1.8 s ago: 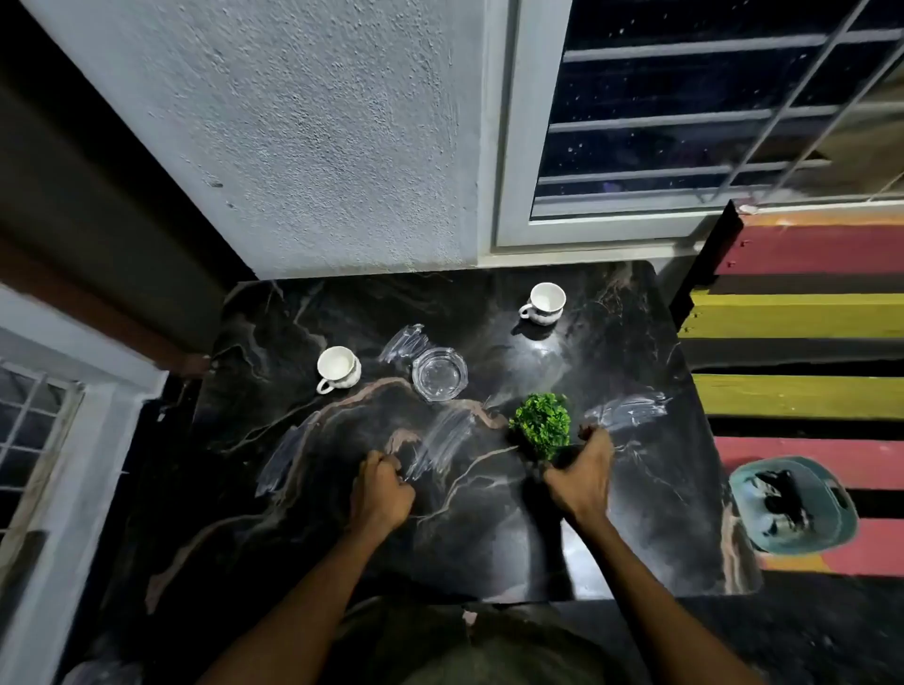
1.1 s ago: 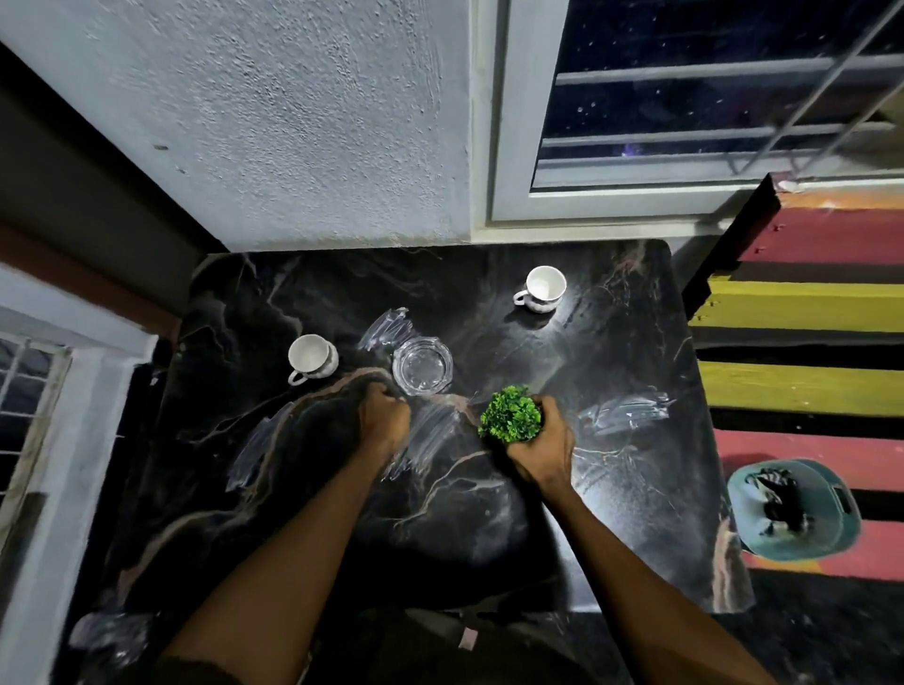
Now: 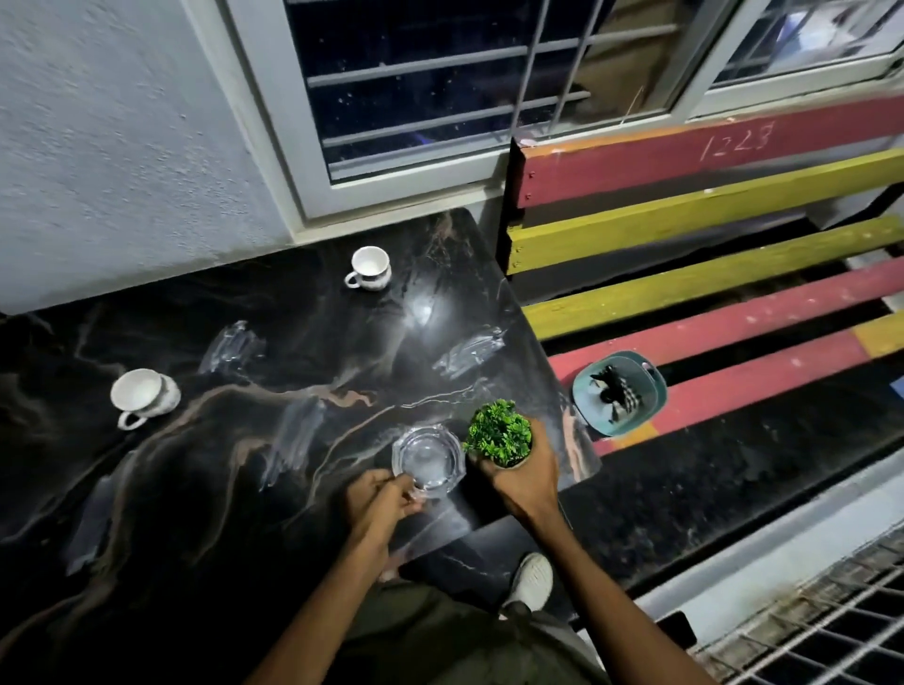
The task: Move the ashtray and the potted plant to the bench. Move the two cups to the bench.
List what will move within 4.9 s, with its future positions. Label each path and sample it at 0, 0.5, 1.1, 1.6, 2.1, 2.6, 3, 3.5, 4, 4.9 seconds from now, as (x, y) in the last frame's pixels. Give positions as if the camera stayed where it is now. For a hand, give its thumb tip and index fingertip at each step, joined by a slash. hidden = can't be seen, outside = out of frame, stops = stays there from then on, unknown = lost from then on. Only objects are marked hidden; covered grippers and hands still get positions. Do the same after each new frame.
clear glass ashtray: (428, 460) (598, 452) (600, 345) (554, 309) (533, 321) (542, 318) stops
small green potted plant: (500, 434) (660, 419) (654, 328) (601, 290) (578, 302) stops
white cup: (370, 268) (370, 268) (370, 268) (370, 268) (370, 268) (370, 268) (370, 268) (370, 268) (370, 268) (319, 382)
left hand: (409, 481)/(407, 480) (582, 479)/(579, 473) (591, 370)/(593, 366) (556, 327)/(552, 328) (539, 338)/(533, 334) (556, 327)/(553, 327) (564, 315)/(571, 308) (476, 472)/(482, 456) (403, 418)/(412, 404) (338, 395)/(306, 363)
right hand: (467, 458)/(500, 421) (631, 440)/(662, 410) (632, 344)/(660, 322) (588, 299)/(602, 292) (570, 311)/(584, 302) (593, 327)/(609, 310) (593, 314)/(584, 306) (513, 445)/(511, 425) (430, 321)/(429, 299) (321, 406)/(285, 353)

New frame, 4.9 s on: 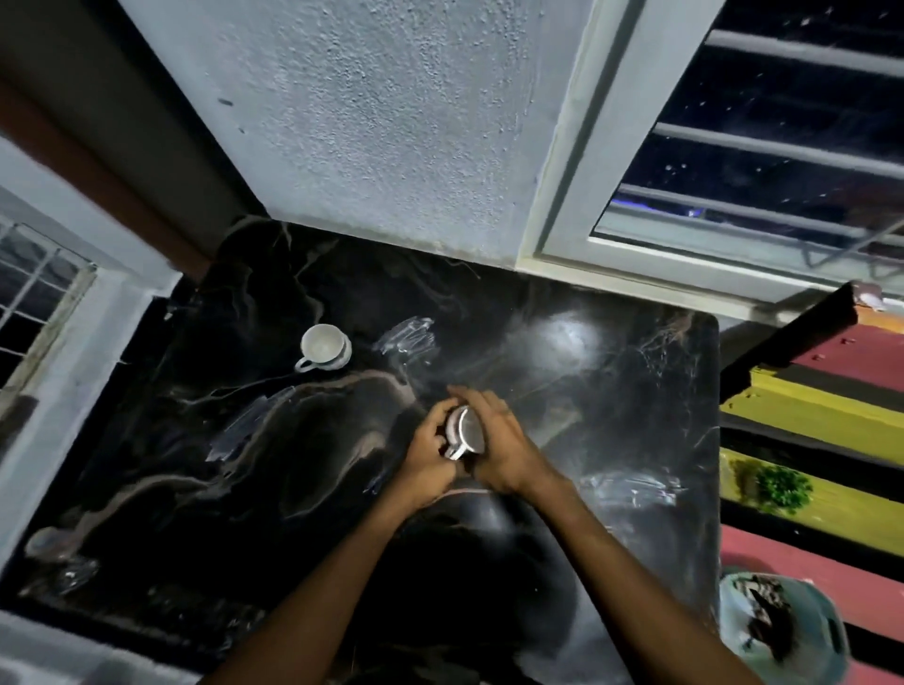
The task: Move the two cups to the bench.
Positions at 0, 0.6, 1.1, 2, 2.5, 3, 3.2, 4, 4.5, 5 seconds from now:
white cup: (465, 431) (375, 421) (433, 458) outside outside outside outside (881, 512) (890, 518) (890, 518)
white cup: (325, 346) (325, 346) (337, 341) (707, 662) outside outside (902, 533) (826, 495) stops
left hand: (476, 463)/(464, 408) (324, 466)/(336, 414) (326, 365)/(318, 383) outside outside outside outside (827, 520)/(835, 521) (858, 589)/(872, 576) (823, 635)/(803, 603)
right hand: (456, 468)/(452, 391) (339, 440)/(374, 405) (393, 478)/(433, 443) outside outside outside outside (870, 524)/(890, 502) (903, 595)/outside (827, 657)/(815, 632)

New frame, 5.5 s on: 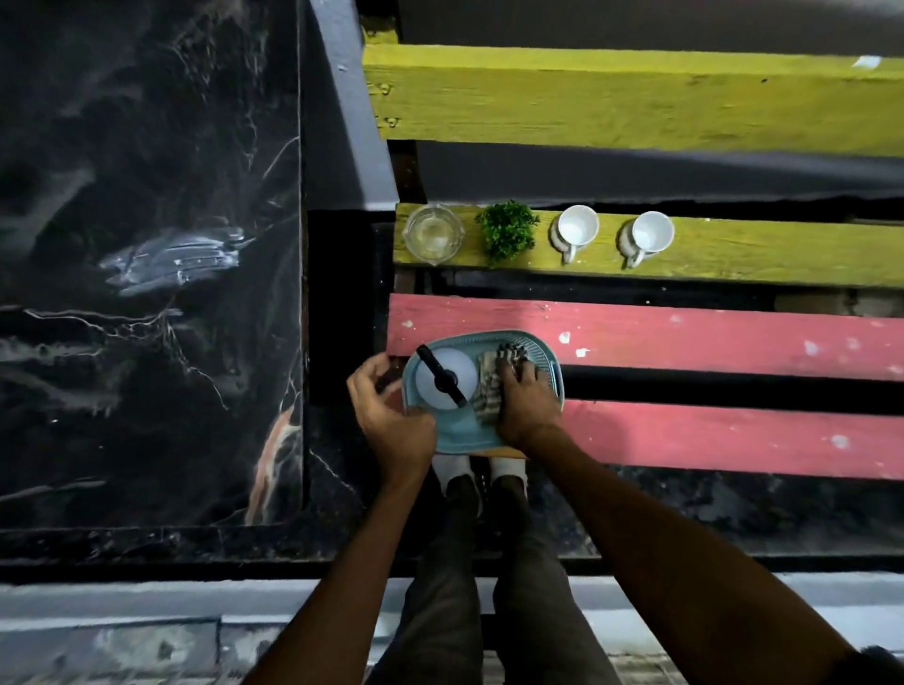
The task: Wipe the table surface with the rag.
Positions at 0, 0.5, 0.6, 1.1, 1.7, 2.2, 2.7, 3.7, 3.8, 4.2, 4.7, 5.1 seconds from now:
checkered rag: (497, 381) (492, 398) (498, 404) (483, 372) (215, 395) (269, 392) (282, 400) (197, 426) (267, 350) (131, 438) (128, 446) (313, 364)
white spray bottle with black nozzle: (445, 379) (453, 372) (450, 377) (341, 470) (20, 631) (5, 611) (39, 483) outside outside outside outside outside
left hand: (422, 398)/(392, 356) (467, 376)/(424, 341) (465, 372)/(416, 343) (316, 457)/(274, 395) outside outside (47, 384)/(73, 392) outside outside outside outside outside
right hand: (491, 418)/(503, 363) (511, 396)/(508, 390) (517, 388)/(521, 387) (483, 342)/(516, 360) (167, 548)/(188, 540) (181, 448)/(202, 369) (210, 446)/(227, 374) (122, 477)/(113, 404) (181, 392)/(186, 323) (19, 500)/(18, 434) (13, 525)/(8, 446) (210, 391)/(267, 338)

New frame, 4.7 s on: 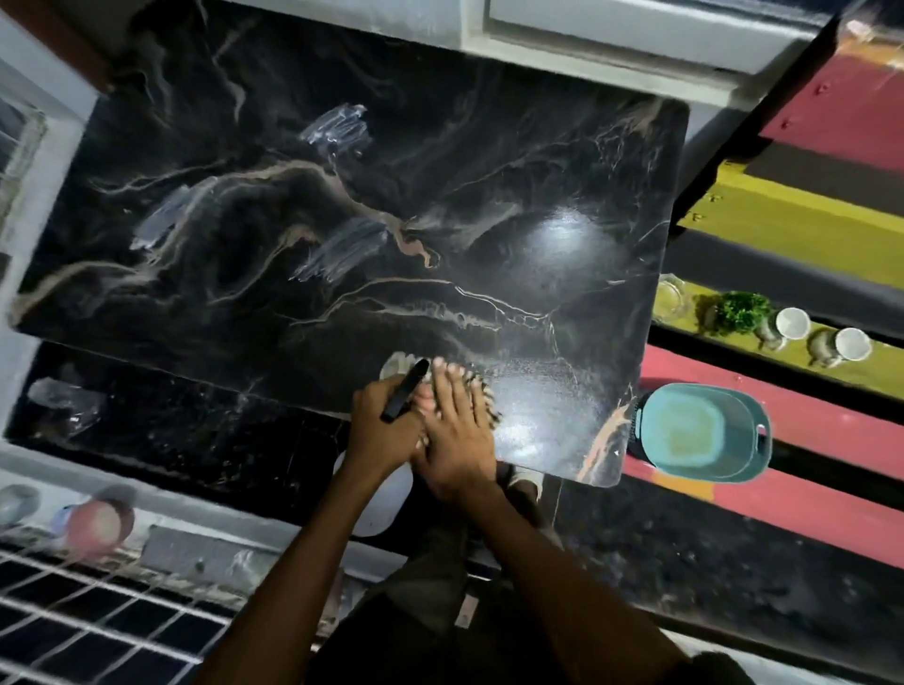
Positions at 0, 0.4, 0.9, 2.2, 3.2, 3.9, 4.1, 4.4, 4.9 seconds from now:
checkered rag: (441, 398) (603, 376) (593, 355) (517, 254) (482, 234) (434, 348) (457, 304) (466, 260) (537, 343)
white spray bottle with black nozzle: (377, 482) (395, 460) (422, 421) (446, 277) (418, 342) (346, 392) (286, 375) (240, 354) (297, 409)
left hand: (416, 403)/(426, 404) (437, 397)/(457, 393) (468, 360)/(489, 356) (477, 222)/(498, 212) (440, 278)/(454, 271) (371, 320)/(382, 316) (327, 299)/(334, 312) (304, 293)/(311, 303) (368, 362)/(381, 368)
right hand: (413, 433)/(422, 377) (586, 378)/(627, 352) (571, 362)/(598, 325) (497, 266)/(495, 232) (456, 263)/(458, 222) (420, 381)/(408, 336) (446, 323)/(441, 283) (450, 279)/(458, 237) (515, 363)/(535, 326)

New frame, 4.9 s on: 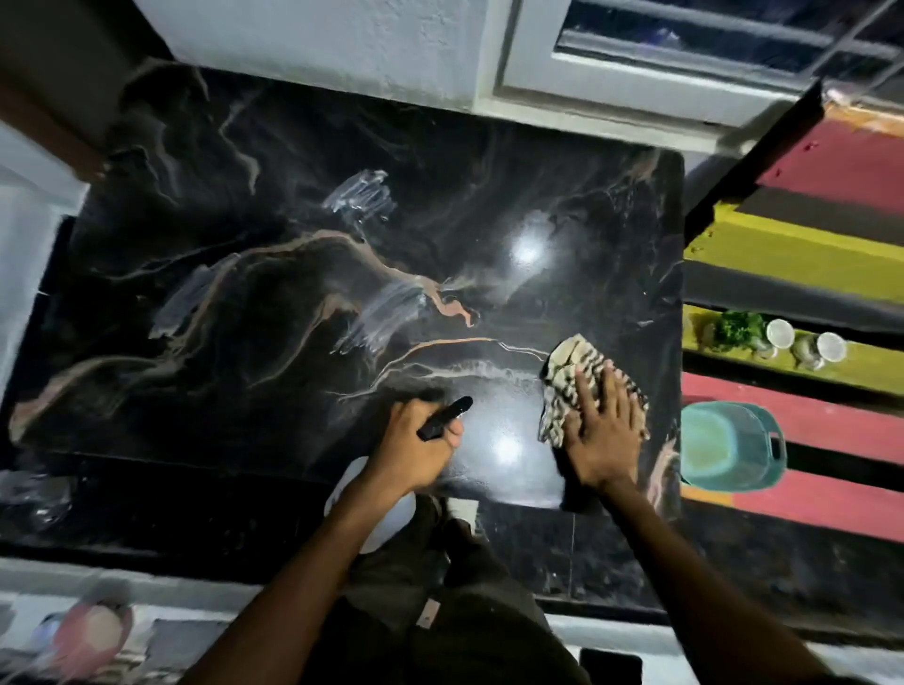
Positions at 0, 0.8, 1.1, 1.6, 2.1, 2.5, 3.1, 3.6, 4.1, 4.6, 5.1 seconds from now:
checkered rag: (588, 390) (500, 409) (468, 466) (448, 379) (432, 274) (394, 353) (437, 421) (347, 447) (357, 340) (340, 316) (134, 374)
white spray bottle with black nozzle: (377, 496) (366, 539) (354, 546) (319, 496) (228, 472) (181, 472) (205, 537) (230, 571) (163, 555) (62, 497) outside
left hand: (441, 435)/(455, 440) (409, 455)/(425, 452) (393, 459)/(405, 458) (363, 405)/(364, 421) (287, 392)/(302, 383) (244, 394)/(250, 390) (250, 448)/(261, 443) (265, 474)/(278, 463) (197, 448)/(209, 456) (119, 407)/(136, 414) (27, 402)/(20, 393)
right hand: (572, 413)/(581, 373) (474, 432)/(493, 391) (472, 482)/(456, 439) (442, 400)/(441, 357) (403, 284)/(431, 253) (381, 368)/(383, 326) (422, 442)/(428, 395) (347, 473)/(333, 430) (339, 360)/(351, 312) (321, 328)/(345, 284) (115, 408)/(103, 363)

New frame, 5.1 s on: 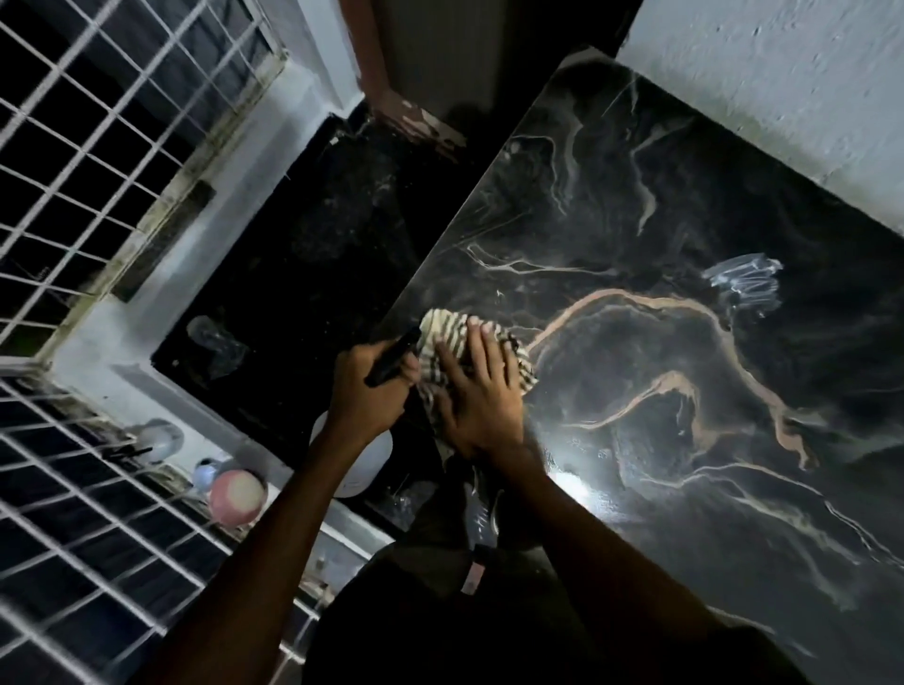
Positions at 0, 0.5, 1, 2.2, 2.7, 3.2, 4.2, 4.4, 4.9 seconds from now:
checkered rag: (469, 363) (467, 316) (534, 217) (613, 325) (662, 405) (719, 422) (730, 294) (787, 357) (680, 333)
white spray bottle with black nozzle: (355, 445) (352, 485) (374, 480) (406, 453) (478, 412) (610, 375) (616, 317) (615, 316) (640, 313)
left hand: (410, 367)/(420, 363) (393, 399)/(402, 396) (405, 392)/(415, 388) (458, 384)/(467, 381) (543, 360)/(565, 357) (690, 341)/(693, 347) (695, 277)/(696, 282) (680, 278)/(694, 281) (703, 273)/(715, 282)
right hand: (443, 388)/(447, 340) (441, 345)/(452, 299) (500, 235)/(522, 196) (589, 337)/(614, 298) (650, 422)/(662, 380) (699, 440)/(721, 397) (698, 296)/(726, 264) (760, 358)/(788, 327) (651, 334)/(665, 296)

